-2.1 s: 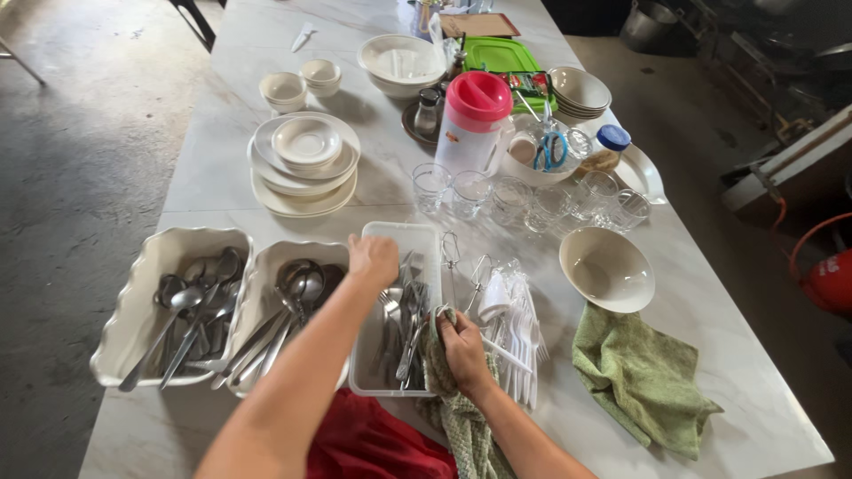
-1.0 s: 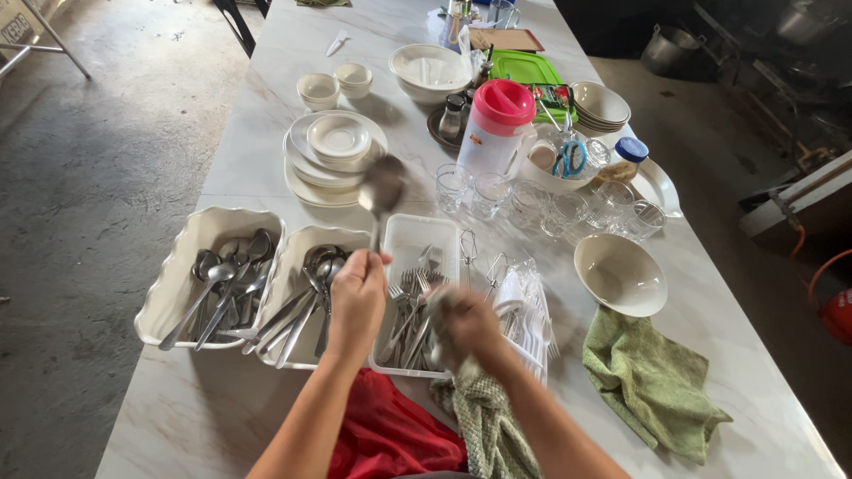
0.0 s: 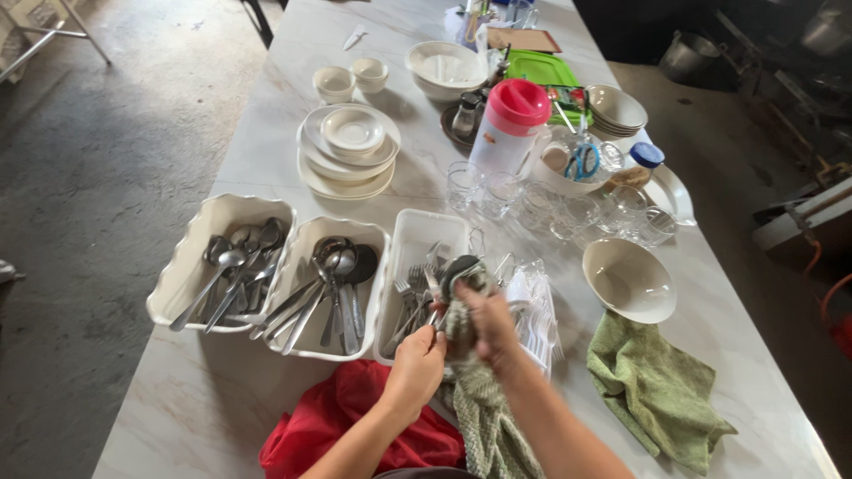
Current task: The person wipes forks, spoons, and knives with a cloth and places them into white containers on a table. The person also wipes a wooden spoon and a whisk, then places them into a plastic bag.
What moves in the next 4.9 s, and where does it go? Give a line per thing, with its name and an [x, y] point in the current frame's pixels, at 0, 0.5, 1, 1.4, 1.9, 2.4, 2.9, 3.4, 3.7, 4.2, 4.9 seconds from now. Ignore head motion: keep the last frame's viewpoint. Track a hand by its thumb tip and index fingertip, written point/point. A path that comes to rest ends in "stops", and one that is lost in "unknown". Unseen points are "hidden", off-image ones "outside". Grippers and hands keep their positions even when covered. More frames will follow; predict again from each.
green and white checked towel: [479, 392] [477, 384] [480, 398] [478, 390] [486, 385] [482, 382] [480, 360] [499, 362] [485, 394] [495, 360] [500, 389]
large metal serving spoon: [446, 295] [443, 302] [338, 276] [322, 290] stops
metal fork: hidden hidden hidden hidden hidden hidden hidden [460, 247] [416, 251] [405, 264] [464, 310]
left hand: [442, 335]/[444, 355] [425, 318]/[418, 339] [351, 299]/[339, 291] [437, 332]/[406, 303] [416, 306]/[409, 301] [454, 251]/[440, 243] [446, 234]/[444, 232] [465, 232]/[457, 229] [409, 220]/[411, 221] [411, 278]/[424, 290] [458, 342]/[461, 355]
right hand: [464, 282]/[461, 278] [471, 273]/[459, 284] [458, 303]/[457, 315] [463, 303]/[456, 306] [470, 301]/[462, 308] [468, 304]/[461, 307] [465, 308]/[455, 312] [475, 271]/[463, 278] [439, 321]/[430, 329] [486, 267]/[482, 248] [490, 289]/[484, 279]

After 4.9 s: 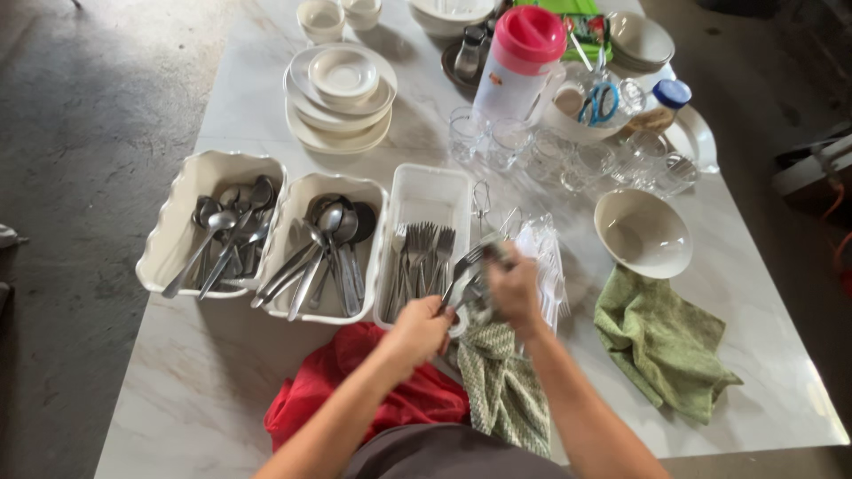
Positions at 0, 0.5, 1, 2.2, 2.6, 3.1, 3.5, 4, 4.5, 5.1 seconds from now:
green and white checked towel: [495, 359] [506, 354] [506, 354] [506, 354] [510, 350] [573, 299] [541, 309] [496, 349] [491, 350] [504, 362]
metal fork: [459, 277] [420, 290] hidden hidden hidden hidden hidden hidden hidden hidden
metal fork: [490, 255] [502, 272] [521, 256] [480, 252] stops
bunch of metal forks: hidden hidden hidden [413, 254] [416, 257] [414, 260] [409, 265] [458, 279] [475, 274] [477, 269]
left hand: [453, 311]/[456, 323] [427, 293]/[438, 284] [442, 311]/[440, 310] [418, 294]/[412, 294] [427, 284]/[413, 279] [437, 298]/[419, 287] [426, 297]/[418, 294] [449, 291]/[447, 286] [462, 305]/[466, 321] [471, 301]/[463, 319]
right hand: [486, 255]/[480, 244] [484, 280]/[493, 252] [515, 246]/[513, 247] [419, 260]/[419, 245] [551, 283]/[561, 273] [666, 250]/[631, 236] [610, 253]/[579, 245] [513, 254]/[497, 252] [484, 267]/[477, 265] [513, 248]/[505, 249]

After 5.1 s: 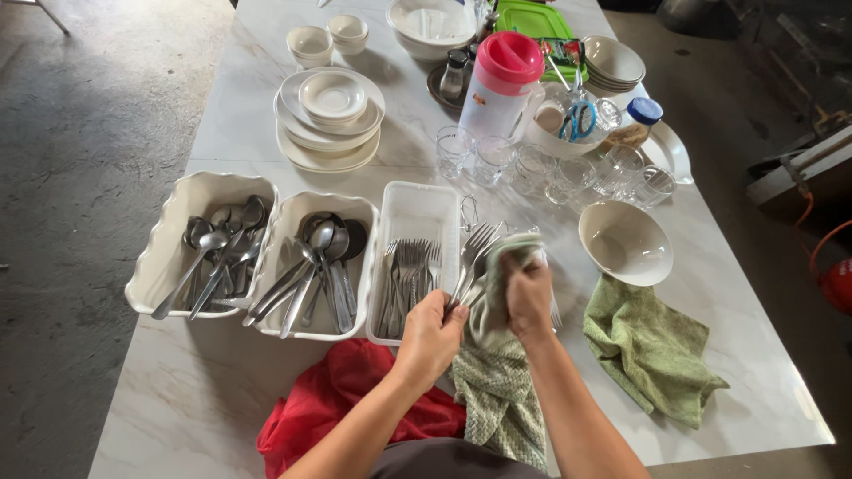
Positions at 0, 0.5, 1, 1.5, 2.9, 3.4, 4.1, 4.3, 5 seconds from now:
green and white checked towel: [498, 359] [505, 359] [600, 311] [583, 313] [503, 354] [496, 374] [503, 370] [510, 355] [522, 311]
bunch of metal forks: [469, 273] [509, 287] [481, 279] [417, 270] hidden hidden hidden hidden hidden
bunch of metal forks: hidden hidden hidden hidden [437, 267] [477, 297] [416, 271] [417, 268] hidden
left hand: [464, 303]/[457, 321] [497, 326]/[501, 346] [497, 297]/[501, 310] [416, 297]/[417, 296] [438, 292]/[448, 302] [480, 304]/[483, 322] [435, 288]/[421, 297] [429, 301]/[407, 291] [421, 285]/[416, 280]
right hand: [503, 252]/[495, 253] [554, 242]/[545, 248] [767, 259]/[715, 231] [705, 253]/[655, 231] [503, 258]/[490, 270] [484, 284]/[491, 286] [490, 292]/[491, 296] [520, 274]/[518, 283] [611, 254]/[560, 242]

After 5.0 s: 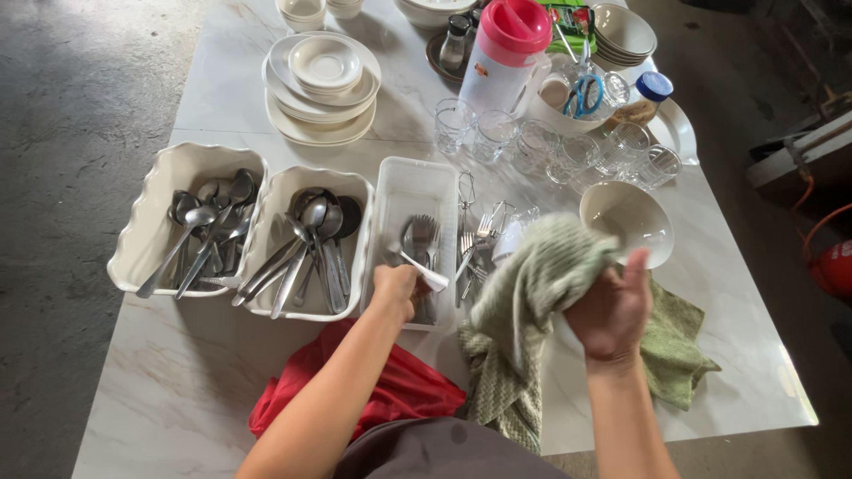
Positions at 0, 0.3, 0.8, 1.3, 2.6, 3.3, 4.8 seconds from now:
green and white checked towel: [522, 306] [496, 341] [502, 330] [507, 332] [538, 316] [519, 325] [523, 322]
bunch of metal forks: [406, 259] [434, 297] [467, 290] [467, 288] [430, 258] hidden hidden
metal fork: [419, 266] [425, 243] [433, 221] [433, 221] [433, 221] [473, 270] hidden
left hand: [417, 272]/[412, 266] [437, 298]/[441, 299] [461, 308]/[466, 334] [461, 305]/[466, 323] [431, 226]/[440, 240] [474, 278]/[481, 272] [490, 257]/[482, 244]
right hand: [618, 249]/[564, 234] [506, 276]/[487, 274] [508, 262]/[506, 260] [510, 282]/[498, 277] [635, 260]/[602, 250] [551, 267]/[542, 263] [595, 271]/[577, 265]

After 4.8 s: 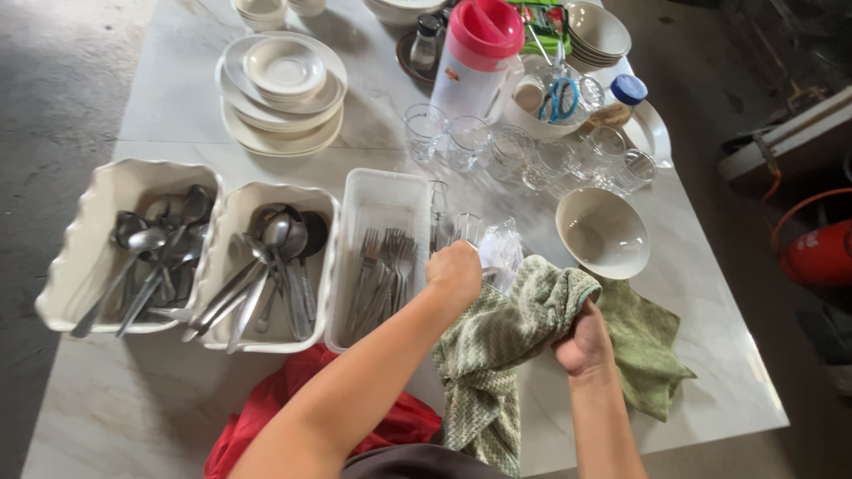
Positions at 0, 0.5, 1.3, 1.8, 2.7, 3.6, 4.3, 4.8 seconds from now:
green and white checked towel: [503, 339] [479, 352] [476, 384] [502, 407] [540, 379] [439, 370] [437, 369] [469, 380]
large metal fork: [466, 237] [462, 294] [152, 245] hidden hidden hidden hidden hidden
large metal fork: hidden hidden hidden hidden [469, 264] [394, 310] [213, 312] hidden
left hand: [468, 271]/[459, 257] [455, 314]/[459, 323] [154, 283]/[152, 256] [356, 319]/[361, 294] [483, 284]/[473, 284] [375, 359]/[380, 378] [226, 322]/[235, 317] [345, 306]/[340, 305]
right hand: [576, 284]/[557, 278] [483, 248]/[461, 245] [507, 320]/[479, 313] [587, 393]/[559, 369] [620, 351]/[583, 331] [447, 309]/[431, 306] [464, 285]/[438, 285] [499, 302]/[474, 299]

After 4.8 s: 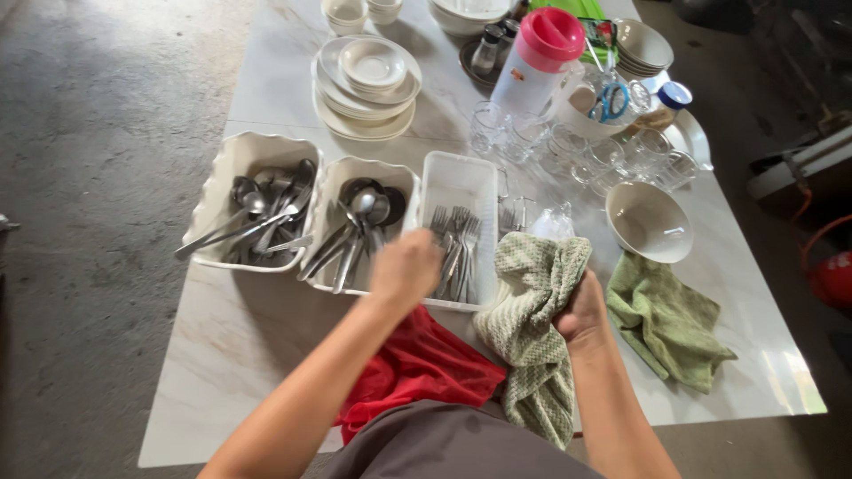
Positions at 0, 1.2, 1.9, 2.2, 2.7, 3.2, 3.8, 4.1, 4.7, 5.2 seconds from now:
green and white checked towel: [535, 319] [522, 318] [502, 320] [509, 314] [489, 312] [496, 319] [534, 303] [546, 304] [553, 306] [540, 305]
large metal fork: hidden [502, 256] [489, 243] [525, 235] [504, 245] [283, 211] [280, 190] stops
left hand: [430, 250]/[423, 250] [493, 280]/[489, 269] [471, 277]/[470, 283] [478, 294]/[479, 308] [458, 290]/[457, 307] [300, 232]/[309, 237] [453, 270]/[454, 265] [453, 265]/[456, 262] [460, 280]/[450, 256] [476, 248]/[468, 246]
right hand: [564, 251]/[542, 248] [518, 247]/[510, 239] [505, 242]/[485, 242] [515, 224]/[505, 227] [503, 236]/[478, 244] [517, 258]/[494, 259] [582, 248]/[558, 239] [593, 257]/[571, 245] [592, 266]/[574, 254] [567, 258]/[548, 249]

